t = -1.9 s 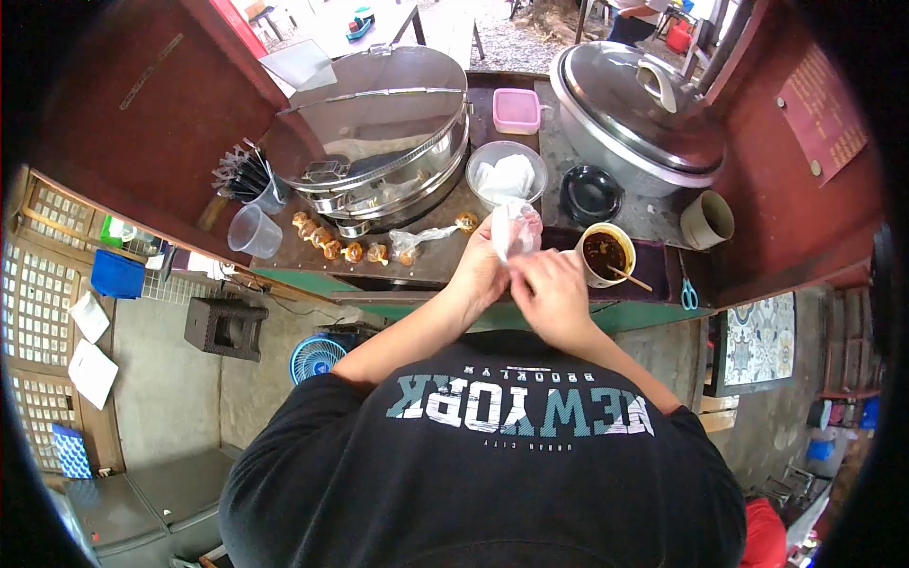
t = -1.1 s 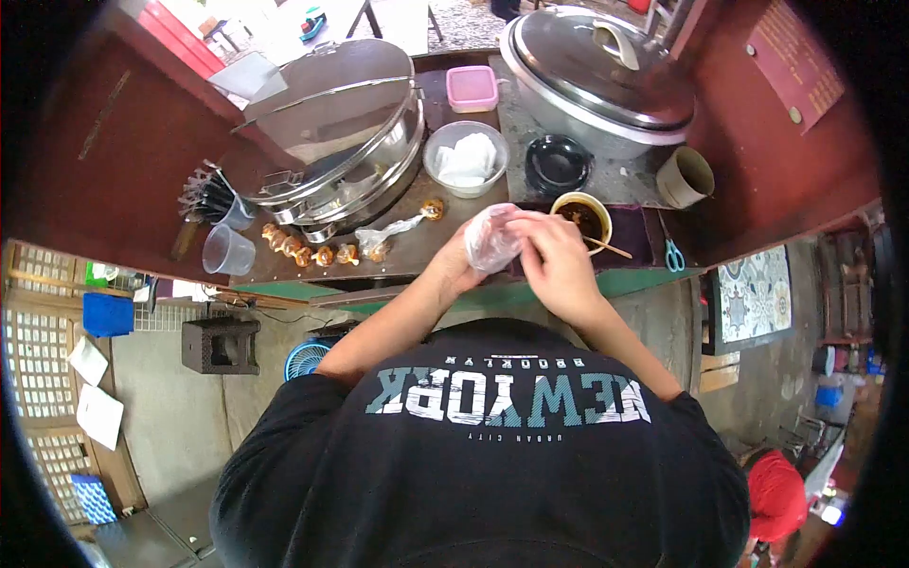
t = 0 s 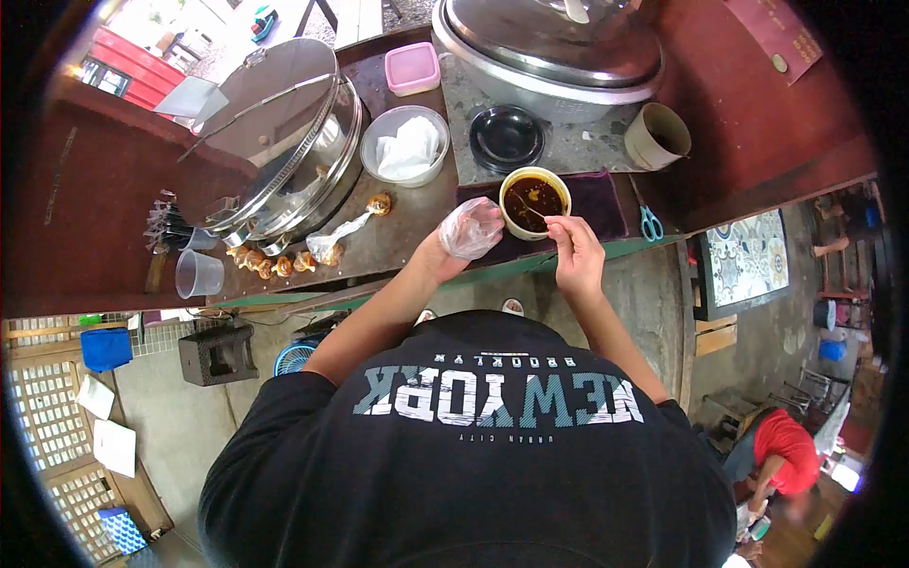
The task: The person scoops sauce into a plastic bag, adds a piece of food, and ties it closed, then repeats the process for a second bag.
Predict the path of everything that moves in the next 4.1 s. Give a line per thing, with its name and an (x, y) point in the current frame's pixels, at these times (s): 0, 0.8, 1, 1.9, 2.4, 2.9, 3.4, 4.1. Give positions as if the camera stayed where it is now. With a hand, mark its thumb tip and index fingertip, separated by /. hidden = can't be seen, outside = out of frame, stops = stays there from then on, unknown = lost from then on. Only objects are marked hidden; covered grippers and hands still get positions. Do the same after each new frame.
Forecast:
gold long-handled spoon: (538, 214) (548, 219) (551, 221) (553, 217) (532, 224) (510, 233) (536, 210) (544, 218)
right hand: (556, 226)/(552, 221) (585, 225)/(572, 222) (591, 226)/(577, 223) (603, 227)/(589, 225) (571, 228)/(556, 226) (535, 254)/(532, 244) (593, 223)/(577, 219) (592, 225)/(576, 223)

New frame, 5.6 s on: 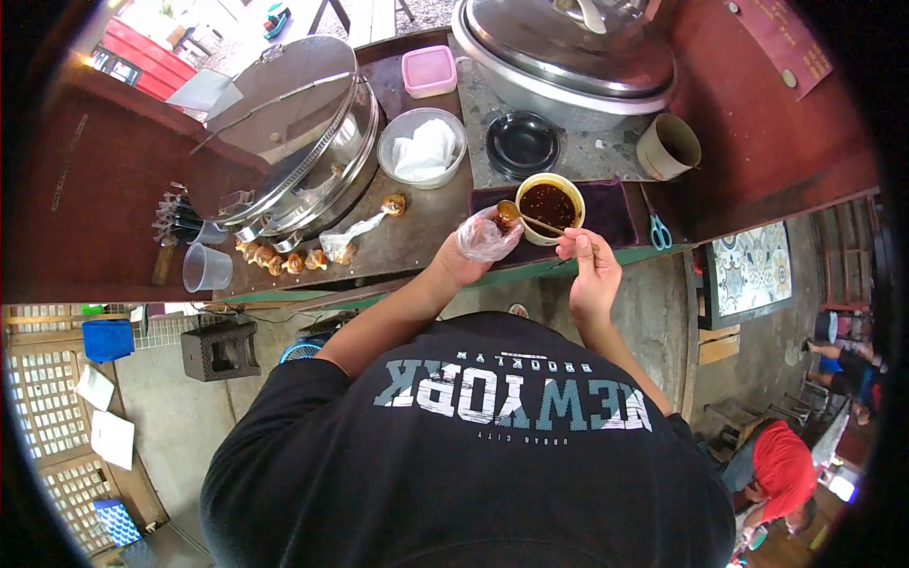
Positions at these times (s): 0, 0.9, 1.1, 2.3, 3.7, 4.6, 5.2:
gold long-handled spoon: (540, 224) (557, 224) (562, 223) (536, 228) (566, 225) (544, 225) (536, 229)
left hand: (492, 230)/(512, 217) (479, 214)/(502, 208) (479, 214)/(502, 208) (485, 224)/(505, 213) stops
right hand: (584, 236)/(570, 231) (600, 231)/(586, 228) (609, 232)/(595, 230) (578, 244)/(565, 239) (614, 233)/(600, 231) (592, 228)/(576, 226) (577, 236)/(565, 234)

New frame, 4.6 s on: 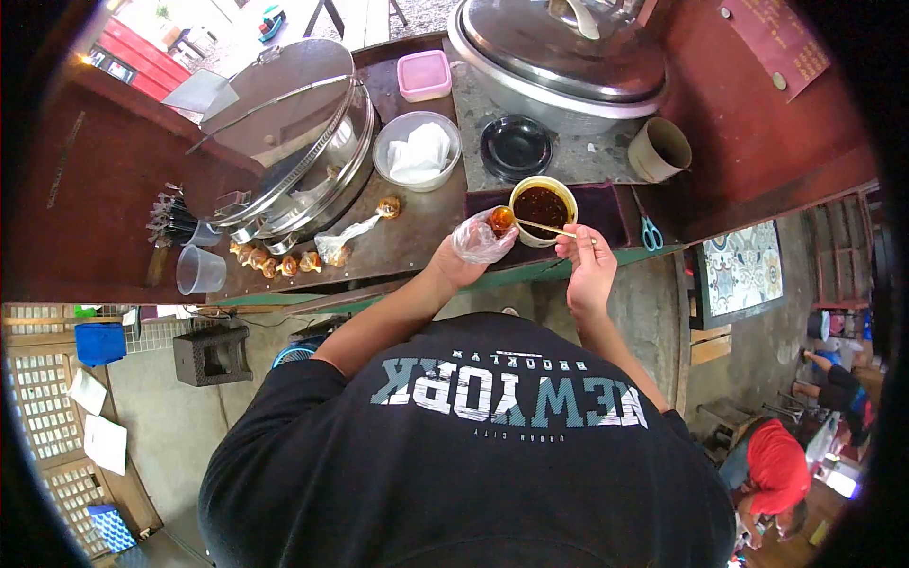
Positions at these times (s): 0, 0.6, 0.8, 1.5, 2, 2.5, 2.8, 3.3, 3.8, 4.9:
clear plastic bag: (483, 237) (483, 238) (485, 237) (447, 228) (385, 241) (380, 195) (407, 173) (377, 156) (348, 221) (380, 170)
gold long-handled spoon: (538, 226) (531, 229) (545, 220) (562, 244) stops
left hand: (481, 223)/(501, 212) (478, 223)/(498, 214) (485, 226)/(503, 216) (425, 209)/(461, 194) (378, 238)/(395, 212) (402, 251)/(379, 175) (412, 173)/(395, 157) (348, 112)/(327, 97) (384, 275)/(408, 211) (380, 170)/(366, 138)
right hand: (585, 229)/(569, 227) (571, 236)/(559, 234) (598, 227)/(582, 224) (488, 243)/(473, 261) (412, 245)/(414, 251) (373, 196)/(380, 205) (424, 203)/(421, 160) (385, 178)/(399, 200) (386, 236)/(401, 254) (375, 245)/(370, 219)

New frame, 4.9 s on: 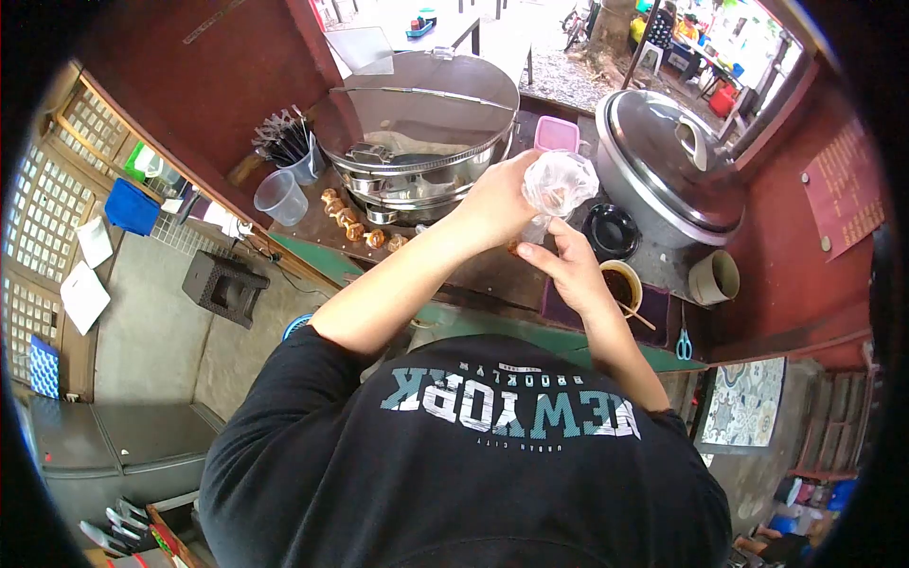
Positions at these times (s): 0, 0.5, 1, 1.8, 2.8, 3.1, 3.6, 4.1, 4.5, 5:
clear plastic bag: (552, 196) (540, 207) (504, 223) (467, 294) (498, 248) (487, 246) (498, 247) (512, 285) (505, 258) (502, 268)
left hand: (556, 195)/(550, 168) (534, 205)/(520, 211) (509, 194)/(508, 201) (504, 268)/(496, 287) (494, 290)/(483, 285) (486, 286)/(480, 279) (483, 275)/(496, 213) (490, 288)/(504, 276) (524, 291)/(525, 293) (500, 275)/(502, 269)
right hand: (521, 248)/(520, 228) (515, 234)/(508, 255) (513, 246)/(515, 273) (506, 274)/(502, 291) (512, 290)/(514, 289) (515, 293)/(513, 290) (535, 280)/(531, 278) (538, 295)/(532, 290) (509, 255)/(511, 248) (517, 286)/(519, 274)

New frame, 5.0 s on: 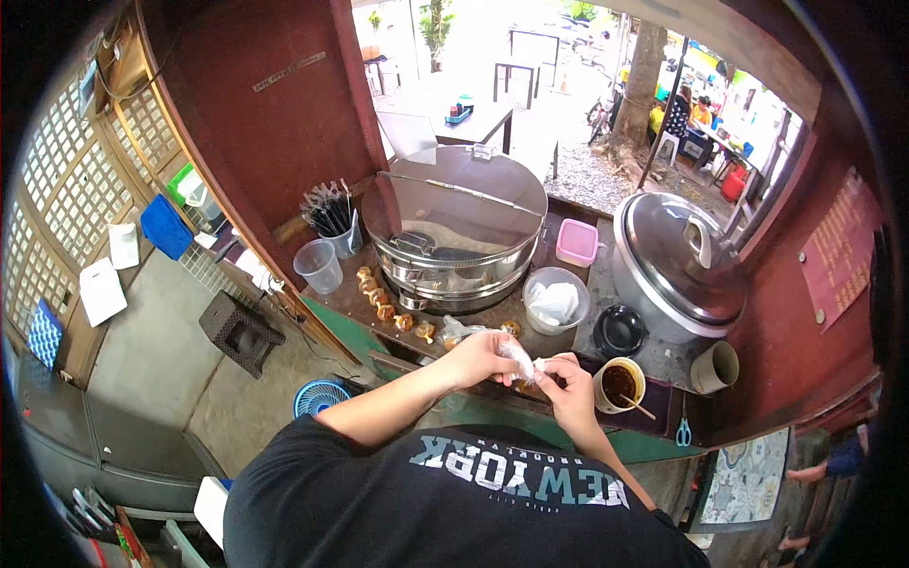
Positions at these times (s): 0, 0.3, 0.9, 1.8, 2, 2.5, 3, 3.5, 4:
clear plastic bag: (523, 362) (539, 363) (531, 408) (546, 357) (542, 352) (543, 344) (561, 340) (559, 341) (579, 330)
left hand: (520, 368)/(522, 363) (525, 361)/(523, 357) (533, 399)/(543, 395) (532, 360)/(540, 346) (526, 356)/(532, 342) (533, 347)/(533, 338) (545, 355)/(536, 352) (557, 346)/(566, 339) (568, 342)/(569, 348)
right hand: (534, 379)/(536, 368) (525, 388)/(531, 375) (543, 444)/(523, 409) (551, 347)/(551, 342) (555, 344)/(555, 327) (552, 348)/(554, 336) (568, 333)/(568, 324) (567, 338)/(571, 330) (585, 326)/(581, 320)

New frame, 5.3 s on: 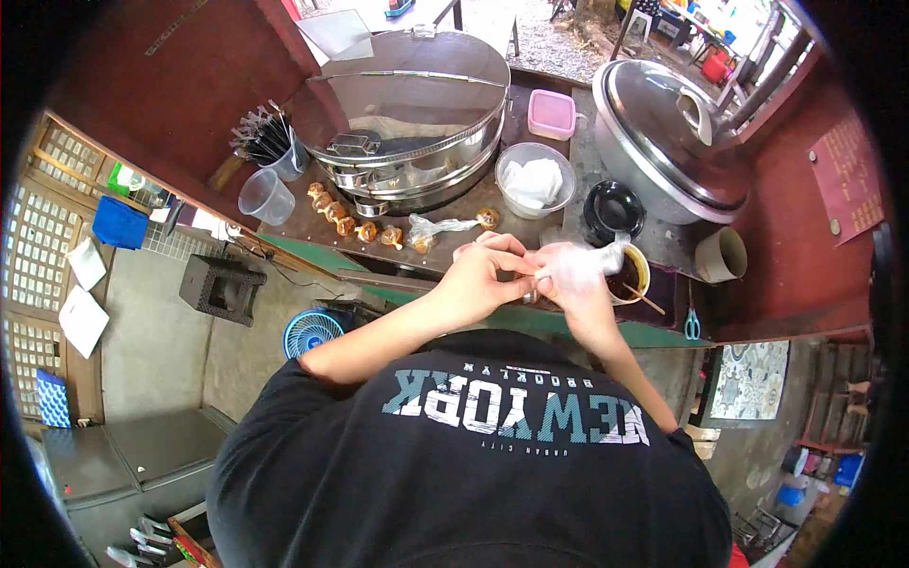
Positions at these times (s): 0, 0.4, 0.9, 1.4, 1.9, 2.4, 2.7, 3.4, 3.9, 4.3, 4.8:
clear plastic bag: (571, 267) (590, 272) (605, 265) (556, 249) (483, 230) (443, 240) stops
clear plastic bag: hidden hidden hidden hidden hidden hidden (528, 181) (541, 193) (532, 264) (520, 243) (529, 262)
left hand: (531, 289)/(540, 274) (544, 304)/(535, 304) (555, 297)/(550, 293) (517, 272)/(513, 267) (484, 233)/(484, 220) (516, 250)/(524, 234) (520, 184)/(515, 180) (536, 205)/(527, 203) (499, 215)/(484, 212) (475, 203)/(460, 179) (523, 279)/(513, 275)
right hand: (542, 272)/(533, 264) (556, 277)/(548, 287) (560, 273)/(555, 278) (532, 263)/(535, 247) (560, 264)/(558, 256) (560, 268)/(558, 262) (571, 263)/(570, 256) (554, 229)/(573, 203) (576, 233)/(574, 230) (570, 244)/(570, 246) (527, 264)/(528, 272)

